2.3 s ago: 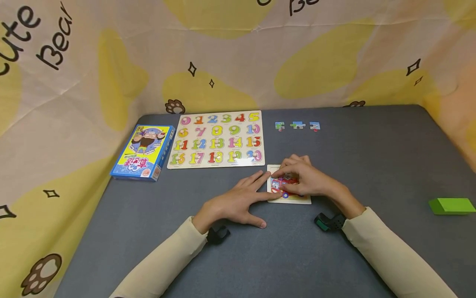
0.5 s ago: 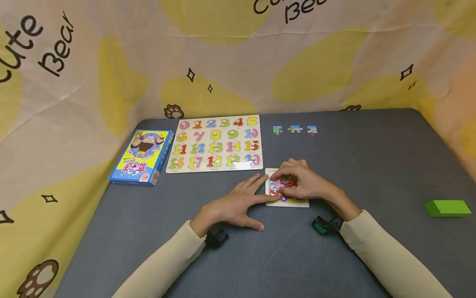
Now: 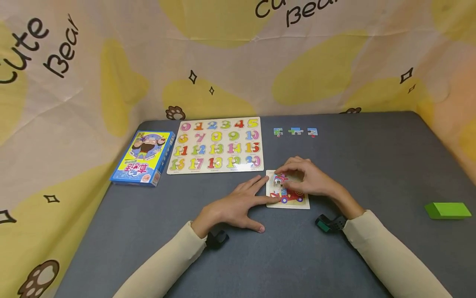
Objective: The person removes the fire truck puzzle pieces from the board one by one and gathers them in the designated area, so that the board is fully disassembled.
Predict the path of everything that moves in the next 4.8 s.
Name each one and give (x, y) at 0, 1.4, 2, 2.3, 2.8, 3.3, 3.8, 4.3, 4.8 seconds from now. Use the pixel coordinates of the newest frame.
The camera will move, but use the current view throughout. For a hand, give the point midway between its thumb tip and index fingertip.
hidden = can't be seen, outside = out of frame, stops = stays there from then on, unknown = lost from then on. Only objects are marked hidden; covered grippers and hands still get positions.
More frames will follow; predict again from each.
red and white fire truck front puzzle piece: (280, 180) (284, 149) (283, 147) (282, 147) (281, 146) (280, 144) stops
right hand: (277, 180) (281, 148) (281, 146) (283, 147) (282, 146) (280, 144) (280, 143) (283, 152) (284, 174)

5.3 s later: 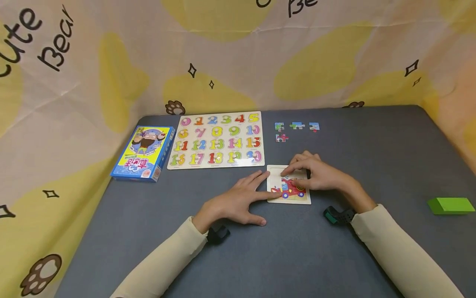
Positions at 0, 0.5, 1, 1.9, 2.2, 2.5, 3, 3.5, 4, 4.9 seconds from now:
red and blue fire truck cab puzzle piece: (288, 184) (288, 184) (288, 184) (289, 184) (289, 183) (289, 182) (289, 182) (289, 182) (290, 182) (294, 166)
right hand: (285, 180) (285, 181) (285, 181) (283, 183) (284, 183) (284, 184) (284, 184) (284, 184) (284, 183) (292, 165)

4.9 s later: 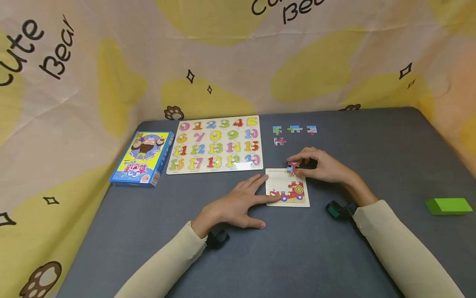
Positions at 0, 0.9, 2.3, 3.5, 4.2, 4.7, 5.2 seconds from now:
red and blue fire truck cab puzzle piece: (292, 168) (297, 147) (296, 142) stops
right hand: (290, 167) (294, 145) (297, 142) (297, 140) (301, 153) (290, 180) (292, 187)

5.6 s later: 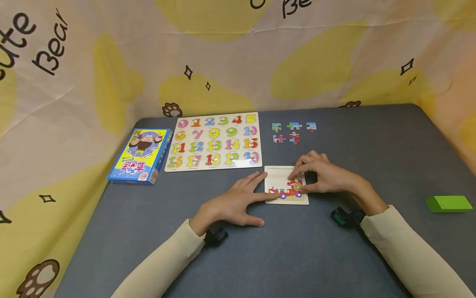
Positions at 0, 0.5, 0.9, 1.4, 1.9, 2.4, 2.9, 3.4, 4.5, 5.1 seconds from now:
red puzzle piece with yellow hose reel: (297, 185) (296, 185) (296, 185) (296, 183) (297, 180) (302, 170) (311, 153) (313, 143) (312, 140) (312, 139)
right hand: (292, 186) (292, 186) (292, 186) (293, 185) (294, 181) (300, 171) (309, 153) (311, 143) (314, 139) (313, 138)

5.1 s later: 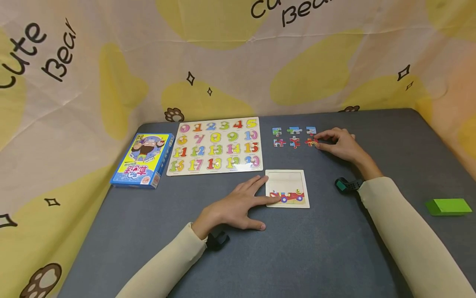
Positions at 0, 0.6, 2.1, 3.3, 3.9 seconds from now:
right hand: (313, 141) (313, 141) (285, 177) (276, 195) (276, 197)

